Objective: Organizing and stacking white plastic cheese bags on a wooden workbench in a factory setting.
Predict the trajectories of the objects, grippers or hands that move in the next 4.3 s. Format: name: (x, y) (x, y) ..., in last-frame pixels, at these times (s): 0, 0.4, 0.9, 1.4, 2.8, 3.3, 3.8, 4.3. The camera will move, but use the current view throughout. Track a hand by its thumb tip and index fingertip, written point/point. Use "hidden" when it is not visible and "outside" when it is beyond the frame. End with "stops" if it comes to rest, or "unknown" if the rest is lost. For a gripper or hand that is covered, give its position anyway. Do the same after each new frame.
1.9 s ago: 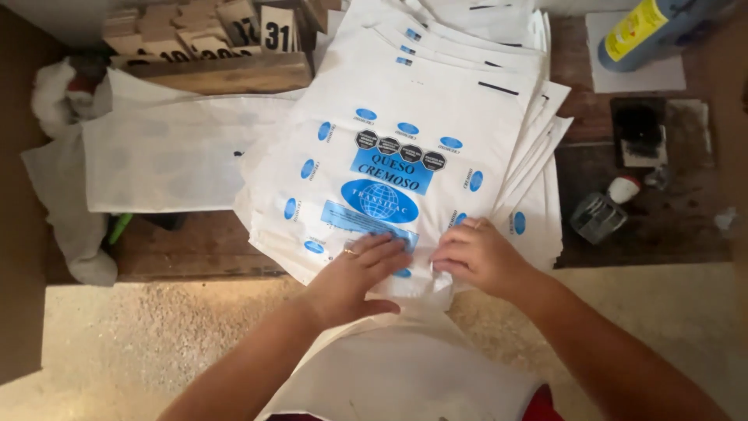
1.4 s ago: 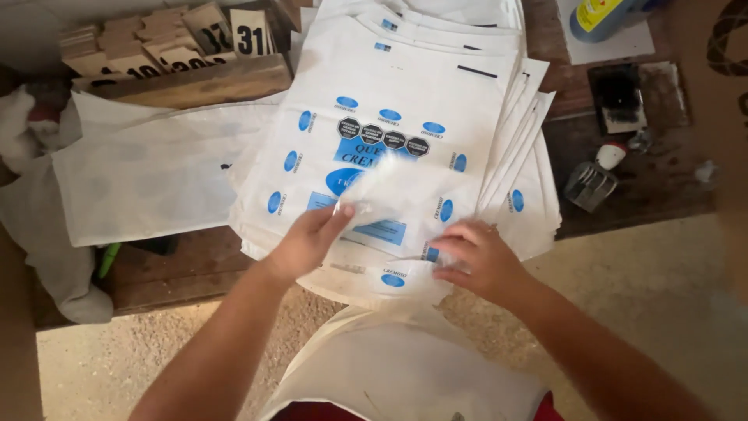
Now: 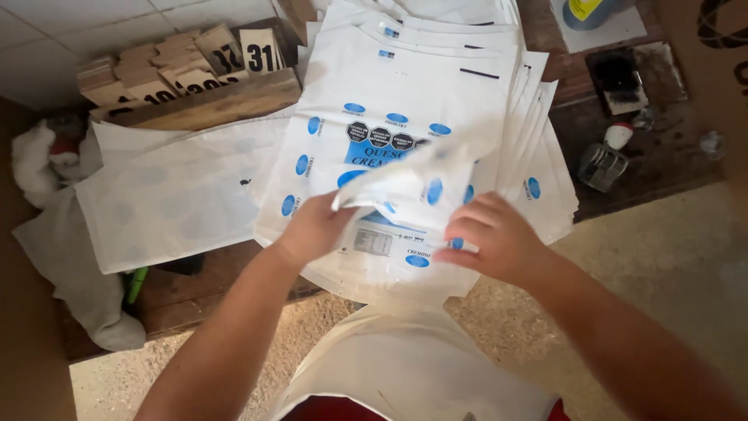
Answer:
left hand: (359, 209)/(352, 199) (407, 268)/(384, 211) (386, 217)/(368, 218) (391, 208)/(367, 217) (386, 207)/(363, 213) (380, 207)/(362, 205) (369, 207)/(360, 200) (373, 213)/(362, 198)
right hand: (435, 256)/(447, 242) (441, 219)/(443, 217) (449, 227)/(450, 226) (451, 235)/(455, 231) (442, 234)/(445, 230) (436, 230)/(438, 226) (444, 239)/(444, 217) (445, 253)/(437, 221)

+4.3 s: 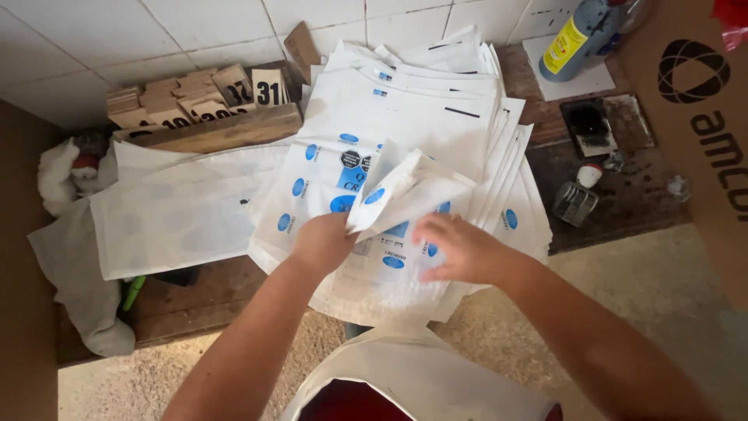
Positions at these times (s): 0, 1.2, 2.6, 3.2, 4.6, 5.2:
left hand: (359, 235)/(351, 221) (354, 234)/(347, 224) (370, 249)/(352, 226) (335, 223)/(329, 216) (362, 236)/(347, 219) (367, 239)/(349, 223)
right hand: (423, 274)/(417, 244) (407, 260)/(408, 255) (400, 244)/(402, 244) (398, 261)/(389, 260) (424, 254)/(428, 251) (417, 259)/(417, 255)

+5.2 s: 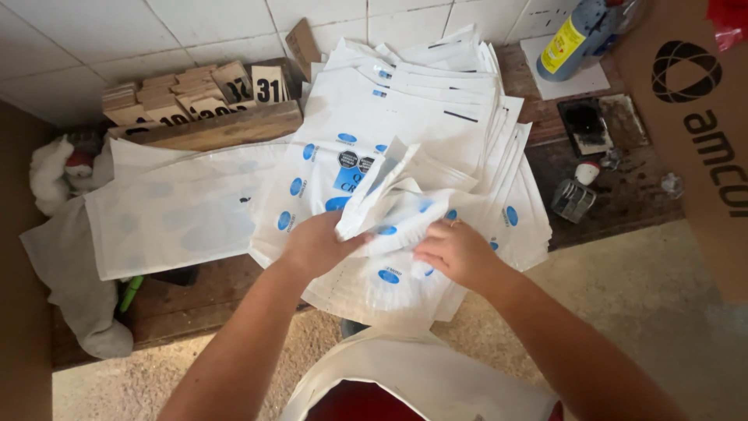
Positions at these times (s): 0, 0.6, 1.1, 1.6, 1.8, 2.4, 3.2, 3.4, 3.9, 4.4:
left hand: (369, 237)/(350, 221) (362, 232)/(345, 220) (368, 255)/(345, 225) (352, 233)/(341, 220) (375, 259)/(351, 223) (365, 247)/(348, 223) (354, 244)/(348, 225) (364, 281)/(352, 232) (339, 236)/(338, 217) (355, 245)/(356, 233)
right hand: (418, 257)/(418, 253) (414, 263)/(414, 258) (414, 254)/(417, 253) (410, 277)/(415, 273) (410, 253)/(411, 251) (406, 283)/(411, 277) (404, 291)/(410, 288) (410, 257)/(411, 256) (426, 294)/(426, 266) (417, 225)/(422, 224)

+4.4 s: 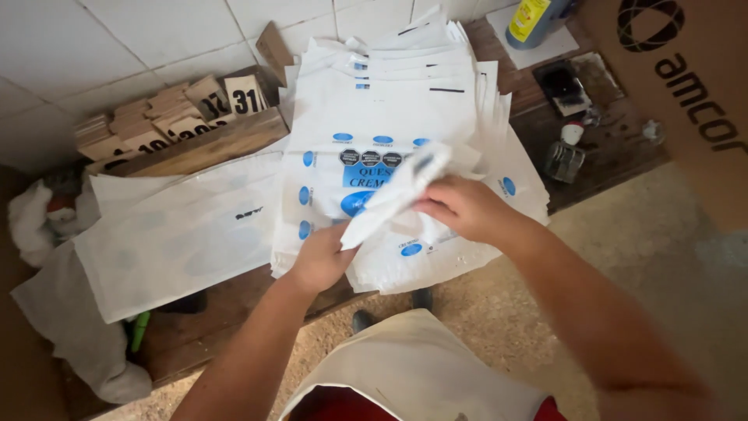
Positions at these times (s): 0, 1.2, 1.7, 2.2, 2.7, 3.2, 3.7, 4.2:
bunch of white printed cheese bags: (380, 164) (397, 162) (403, 110) (396, 93) (396, 93) (395, 94) (426, 80) (414, 97)
single white cheese bag with black stamp: (187, 232) (187, 232) (187, 232) (187, 232) (187, 232) (207, 230) (366, 216) outside
left hand: (363, 239)/(361, 228) (371, 245)/(384, 203) (378, 231)/(369, 208) (380, 213)/(374, 203) (323, 246)/(322, 224) (254, 260)/(251, 254) (389, 231)/(390, 225) (388, 109)/(375, 84)
right hand: (421, 209)/(425, 207) (470, 210)/(444, 196) (465, 111)/(491, 78) (416, 159)/(403, 134) (404, 150)/(403, 135) (409, 156)/(401, 125) (394, 238)/(369, 211) (714, 146)/(706, 143)

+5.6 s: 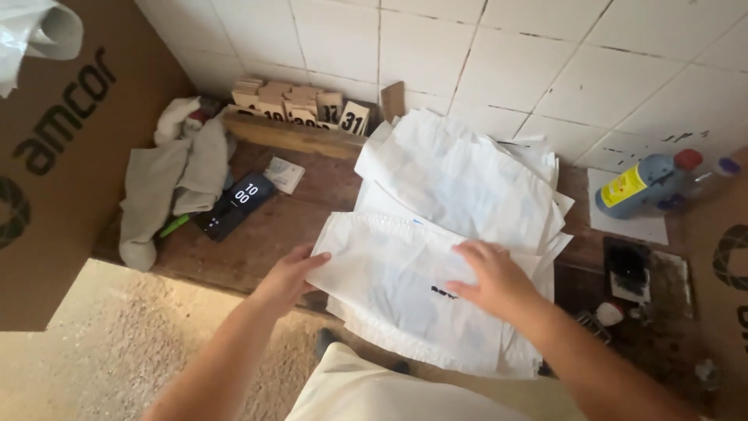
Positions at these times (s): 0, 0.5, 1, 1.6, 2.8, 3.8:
bunch of white printed cheese bags: (458, 181) (458, 181) (458, 181) (471, 188) (314, 196) (303, 172)
single white cheese bag with black stamp: (421, 281) (419, 282) (366, 261) (301, 239) (301, 239) (283, 207)
left hand: (333, 253)/(325, 244) (350, 274)/(348, 249) (308, 223)/(317, 209) (250, 286)/(264, 252) (240, 311)/(272, 289) (259, 233)/(277, 203)
right hand: (450, 289)/(451, 256) (400, 242)/(402, 223) (337, 326)/(343, 327) (429, 234)/(433, 212) (304, 232)/(301, 229) (360, 265)/(361, 269)

